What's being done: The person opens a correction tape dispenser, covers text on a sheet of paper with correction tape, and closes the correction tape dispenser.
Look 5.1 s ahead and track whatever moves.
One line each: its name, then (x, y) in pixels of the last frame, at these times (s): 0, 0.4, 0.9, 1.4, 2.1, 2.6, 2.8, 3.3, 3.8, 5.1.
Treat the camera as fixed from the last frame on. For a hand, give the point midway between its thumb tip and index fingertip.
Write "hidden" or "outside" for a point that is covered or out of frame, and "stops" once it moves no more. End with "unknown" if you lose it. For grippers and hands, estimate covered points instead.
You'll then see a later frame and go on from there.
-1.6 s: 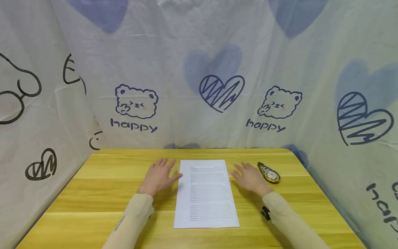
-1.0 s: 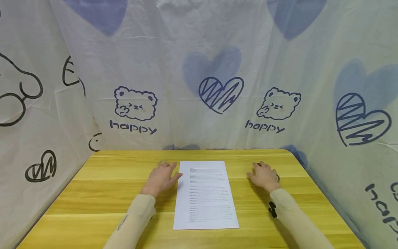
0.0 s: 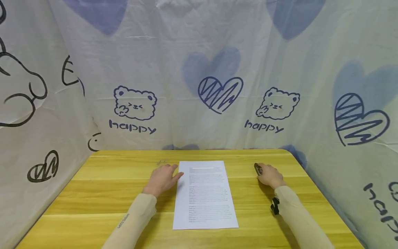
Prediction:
black and yellow correction tape dispenser: (261, 171) (253, 169) (245, 169) (232, 169) (215, 173) (209, 175) (209, 174) (206, 178) (208, 176) (216, 166)
small black dispenser cap: (256, 166) (248, 165) (240, 164) (225, 165) (206, 170) (199, 171) (197, 170) (197, 175) (196, 172) (168, 168)
left hand: (180, 169) (180, 169) (183, 167) (187, 167) (195, 167) (202, 169) (201, 169) (199, 173) (199, 169) (178, 168)
right hand: (253, 168) (248, 167) (240, 168) (227, 169) (210, 172) (204, 174) (202, 174) (200, 178) (201, 175) (211, 164)

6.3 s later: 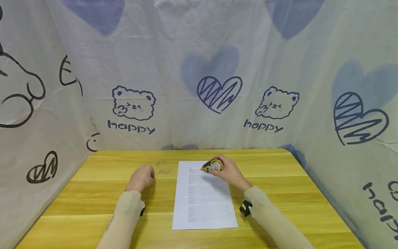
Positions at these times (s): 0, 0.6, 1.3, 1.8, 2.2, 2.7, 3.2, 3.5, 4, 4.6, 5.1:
black and yellow correction tape dispenser: (213, 165) (212, 166) (210, 164) (209, 164) (207, 164) (206, 164) (205, 165) stops
left hand: (156, 178) (156, 179) (173, 174) (187, 176) (189, 181) stops
right hand: (209, 163) (207, 165) (205, 164) (204, 164) (202, 165) (201, 165) (201, 165) stops

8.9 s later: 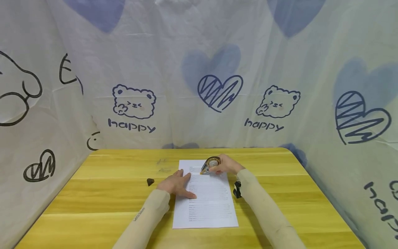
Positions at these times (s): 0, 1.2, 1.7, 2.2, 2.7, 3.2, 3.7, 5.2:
right hand: (208, 167) (210, 167) (211, 167) (212, 167) (212, 167) (212, 167) (214, 167) (217, 167)

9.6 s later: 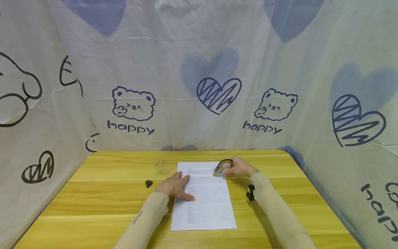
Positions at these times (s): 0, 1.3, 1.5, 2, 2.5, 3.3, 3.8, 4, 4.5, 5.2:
black and yellow correction tape dispenser: (224, 167) (224, 163) (224, 164) (220, 167) (219, 169) (219, 168) (219, 168) (219, 168) (217, 168) (215, 167)
small black dispenser cap: (149, 183) (149, 183) (149, 183) hidden hidden hidden hidden hidden (161, 172) (171, 170)
left hand: (191, 184) (190, 182) (187, 181) (173, 179) (158, 180) (152, 178) (152, 178) (154, 177) (164, 175) (177, 169)
right hand: (221, 169) (220, 166) (219, 166) (217, 169) (215, 170) (214, 169) (215, 169) (215, 168) (213, 168) (211, 166)

